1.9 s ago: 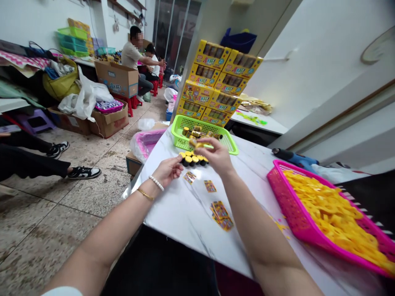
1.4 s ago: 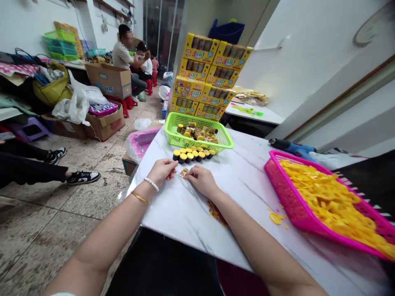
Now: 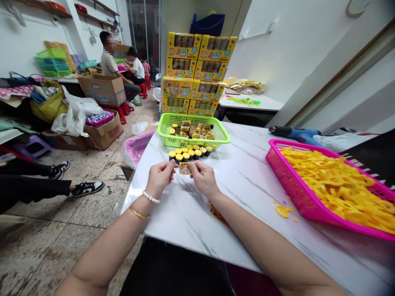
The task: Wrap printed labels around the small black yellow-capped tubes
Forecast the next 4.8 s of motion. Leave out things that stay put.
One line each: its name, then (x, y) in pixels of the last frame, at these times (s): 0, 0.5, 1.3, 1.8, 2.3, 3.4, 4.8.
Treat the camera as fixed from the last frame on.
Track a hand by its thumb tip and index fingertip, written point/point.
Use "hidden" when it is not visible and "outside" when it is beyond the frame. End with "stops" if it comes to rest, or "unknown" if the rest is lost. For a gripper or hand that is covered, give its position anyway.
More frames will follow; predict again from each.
printed yellow label: (185, 169) (177, 168) (169, 159) (168, 158) (166, 158) (174, 161) (167, 167)
small black yellow-capped tube: hidden hidden hidden (179, 154) (176, 157) (175, 162) (172, 167)
left hand: (179, 159)/(178, 169) (182, 165)/(180, 171) (169, 156)/(167, 158) (169, 158)/(167, 159) (166, 158)/(166, 156) (174, 161)/(174, 159) (170, 154)/(172, 168)
right hand: (188, 162)/(188, 171) (183, 164)/(182, 173) (180, 163)/(173, 161) (182, 151)/(179, 149) (176, 154)/(180, 156) (177, 165)/(174, 160) (174, 169)/(175, 168)

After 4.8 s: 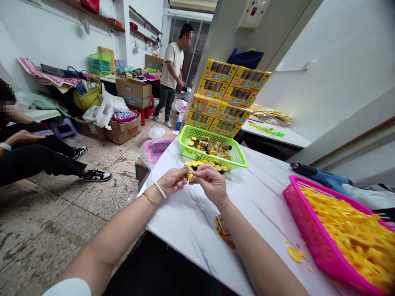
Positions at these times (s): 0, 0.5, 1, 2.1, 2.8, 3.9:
printed yellow label: (220, 196) (220, 196) (220, 196) (220, 196) (204, 182) (187, 167)
left hand: (191, 163)/(189, 176) (191, 163)/(186, 176) (193, 169)/(189, 170) (193, 167)/(189, 176) (206, 186)/(196, 186) (189, 164)/(183, 167)
right hand: (193, 177)/(193, 176) (191, 177)/(192, 174) (190, 175)/(190, 170) (209, 162)/(210, 160) (201, 180)/(201, 183) (190, 166)/(188, 173)

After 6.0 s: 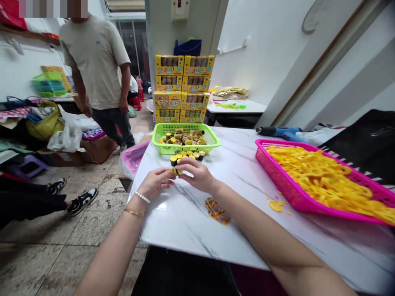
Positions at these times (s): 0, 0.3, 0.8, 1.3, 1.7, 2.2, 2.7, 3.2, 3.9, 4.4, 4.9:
printed yellow label: (177, 171) (172, 173) (172, 179) (171, 177) (174, 160) (167, 172) (167, 172) hidden hidden (167, 173) hidden
small black yellow-capped tube: (178, 171) (173, 173) (173, 179) (171, 177) (174, 160) (167, 172) (167, 172) hidden hidden (167, 173) hidden
printed yellow label: hidden hidden hidden hidden hidden (215, 204) (197, 186) (178, 175) (175, 170) (154, 163) (157, 164)
left hand: (174, 171)/(174, 170) (176, 174)/(174, 168) (172, 168)/(173, 175) (171, 166)/(172, 176) (168, 163)/(173, 172) (184, 178)/(182, 183) (188, 181)/(183, 184) (177, 173)/(173, 174) (171, 168)/(171, 171) (156, 161)/(153, 164) (157, 161)/(153, 165)
right hand: (178, 175)/(175, 171) (175, 177)/(176, 171) (177, 178)/(175, 171) (173, 176)/(173, 173) (173, 159)/(174, 152) (215, 200)/(216, 201) (199, 183)/(199, 187) (175, 169)/(180, 174) (177, 165)/(180, 173) (171, 176)/(164, 170) (171, 158)/(173, 158)

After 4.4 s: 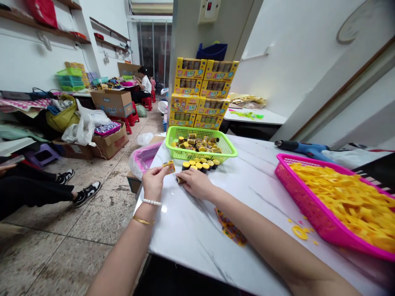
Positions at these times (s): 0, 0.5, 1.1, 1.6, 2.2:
small black yellow-capped tube: hidden hidden (184, 165) (180, 168) (178, 170)
right hand: (184, 182)/(177, 176) (185, 163)/(187, 164) (188, 166)/(185, 158) (182, 168)/(182, 162) (179, 171)/(181, 165)

